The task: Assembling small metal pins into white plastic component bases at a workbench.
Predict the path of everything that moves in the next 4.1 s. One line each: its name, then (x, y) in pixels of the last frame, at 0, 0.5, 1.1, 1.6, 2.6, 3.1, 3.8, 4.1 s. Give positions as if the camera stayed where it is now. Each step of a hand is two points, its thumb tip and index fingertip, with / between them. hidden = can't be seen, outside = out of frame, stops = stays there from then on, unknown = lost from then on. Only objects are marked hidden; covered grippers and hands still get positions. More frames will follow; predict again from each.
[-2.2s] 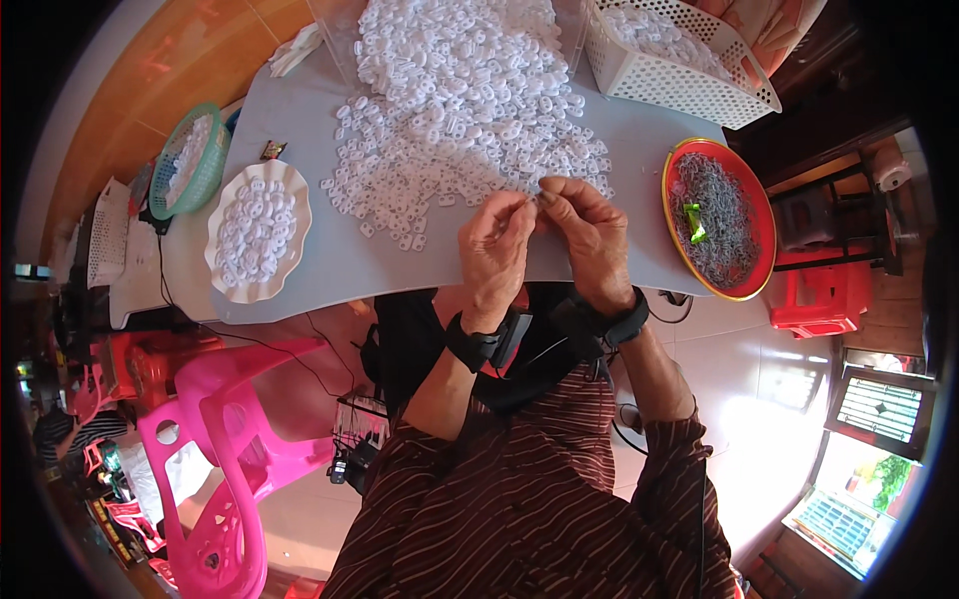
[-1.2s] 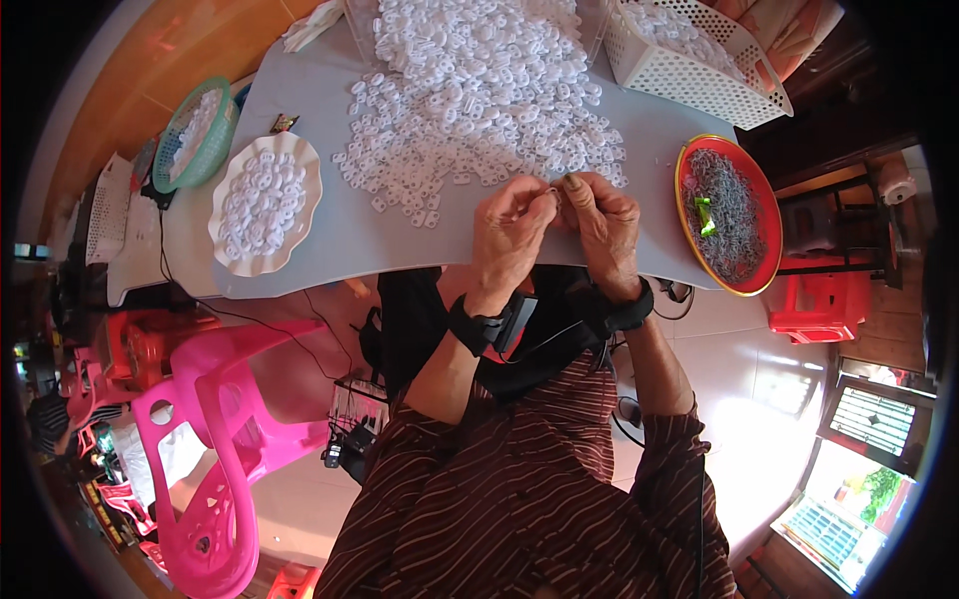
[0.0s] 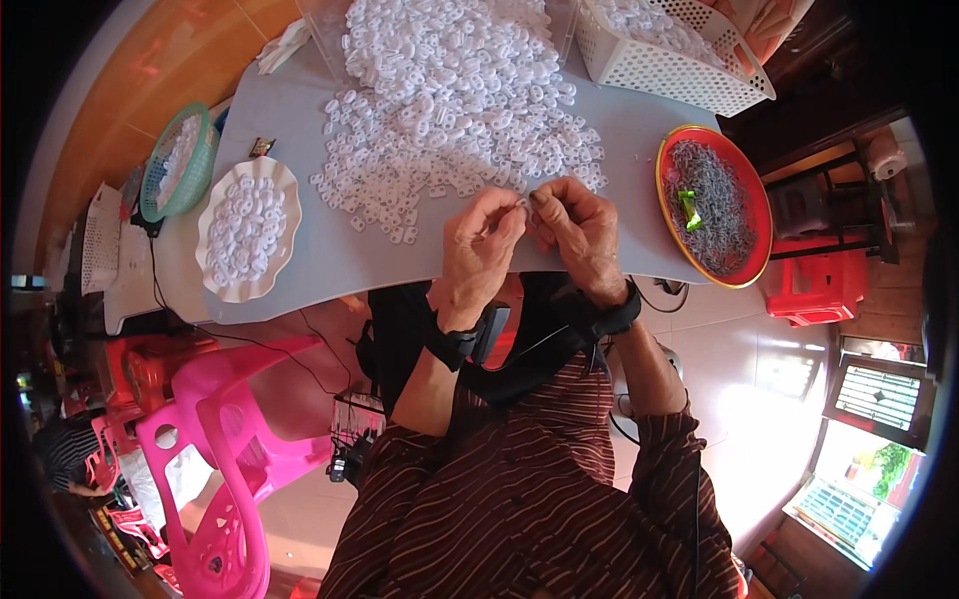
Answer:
white oval plastic base: hidden hidden hidden hidden (513, 193) (512, 202) (493, 200) (474, 197)
small metal pins: (535, 198) (536, 198) (542, 196) (531, 113) (526, 184) (534, 189) (515, 203) (511, 208)
left hand: (522, 213)/(521, 208) (508, 202)/(511, 196) (466, 201)/(466, 178) (482, 198)/(480, 180) (496, 196)/(501, 181) (496, 214)/(493, 195) (486, 207)/(482, 192) (475, 207)/(467, 190)
right hand: (538, 196)/(535, 207) (540, 197)/(536, 200) (546, 197)/(538, 196) (545, 115)/(530, 118) (530, 183)/(519, 190) (545, 185)/(529, 192) (522, 204)/(510, 197) (512, 210)/(501, 200)

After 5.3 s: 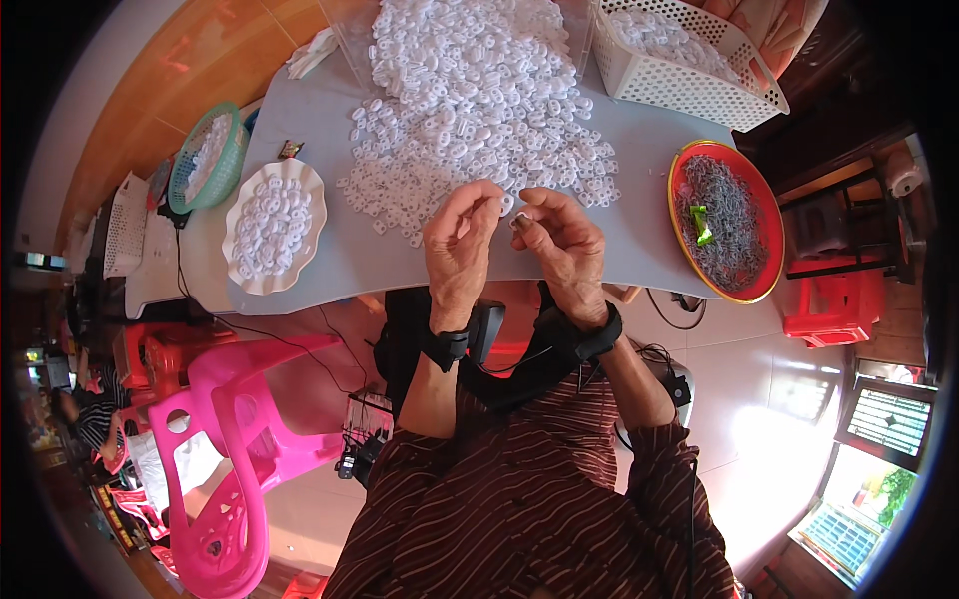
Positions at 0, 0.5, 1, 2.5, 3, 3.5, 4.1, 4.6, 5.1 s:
left hand: (495, 203)/(497, 196) (497, 203)/(501, 204) (506, 203)/(506, 218) (490, 197)/(496, 212) (498, 202)/(498, 213) (504, 208)/(504, 218) stops

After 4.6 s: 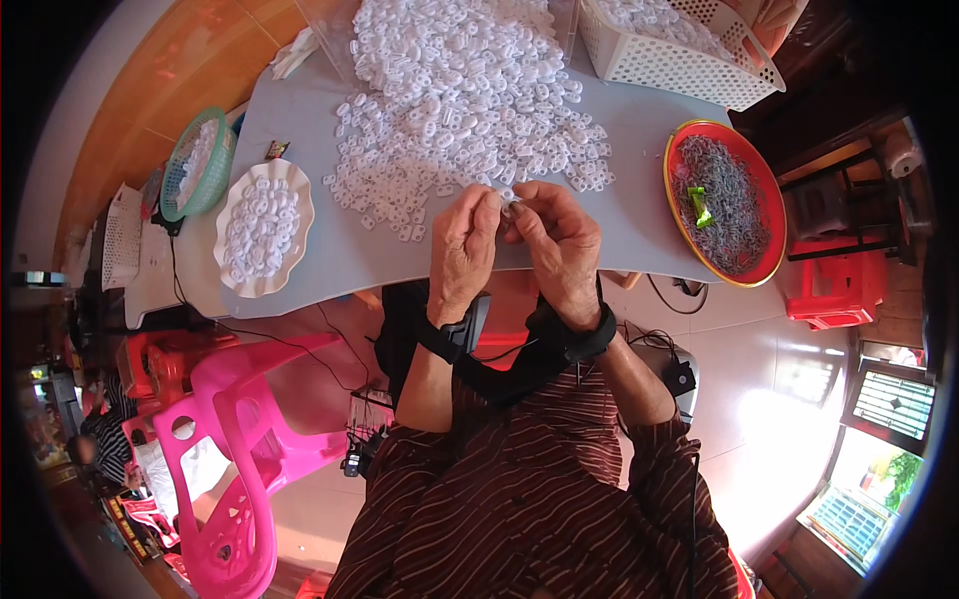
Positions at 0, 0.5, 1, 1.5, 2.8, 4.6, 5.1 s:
white oval plastic base: (506, 195) (510, 200) (508, 199) (511, 203) (515, 220) (490, 194) (502, 198)
left hand: (491, 195)/(493, 209) (494, 197)/(495, 207) (494, 196)/(497, 208) (500, 203)/(499, 214) (500, 213)/(497, 224) (479, 193)/(493, 209) (490, 195)/(500, 220)
right hand: (520, 210)/(518, 192) (519, 217)/(520, 197) (518, 217)/(519, 192) (522, 218)/(518, 193) (508, 237)/(518, 214) (507, 200)/(491, 182) (521, 204)/(495, 188)

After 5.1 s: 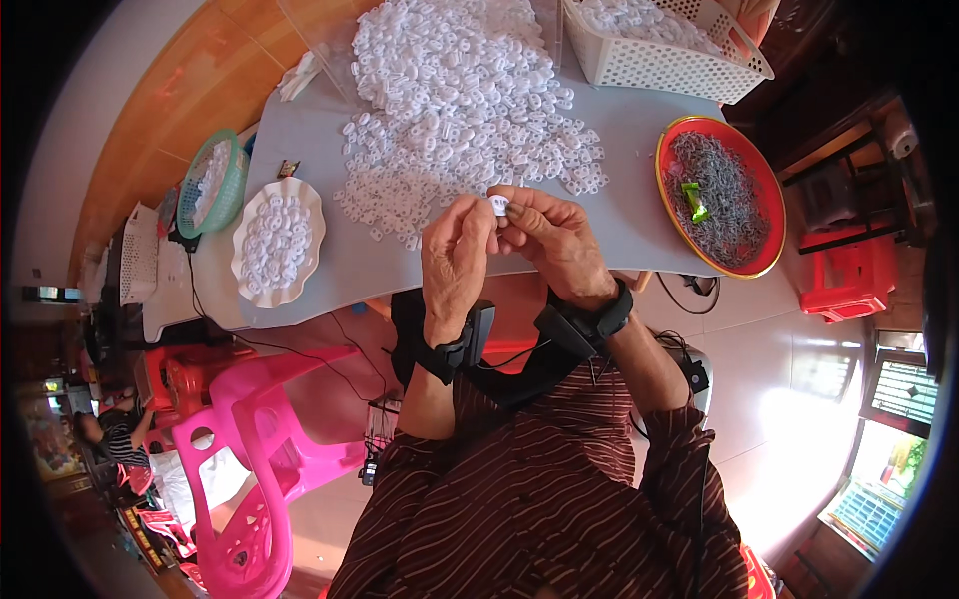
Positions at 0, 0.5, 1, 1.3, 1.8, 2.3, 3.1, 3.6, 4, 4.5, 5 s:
white oval plastic base: (498, 205) (495, 209) (497, 209) (502, 208) (508, 216) (503, 231) hidden hidden hidden hidden hidden
left hand: (485, 203)/(497, 226) (480, 203)/(495, 223) (480, 202)/(496, 218) (485, 203)/(492, 220) (492, 215)/(496, 200) (496, 231)/(502, 209) (473, 206)/(479, 193) (490, 204)/(487, 192) (496, 203)/(494, 193) (494, 202)/(493, 192) (498, 198)/(500, 186)
right hand: (516, 210)/(492, 196) (513, 212)/(489, 202) (513, 217)/(493, 202) (515, 219)/(498, 209) (518, 229)/(515, 217) (527, 243)/(517, 236) (548, 93)/(548, 96) (528, 116)/(519, 111) (503, 134)/(500, 125) (508, 114)/(507, 117) (502, 144)/(499, 139)

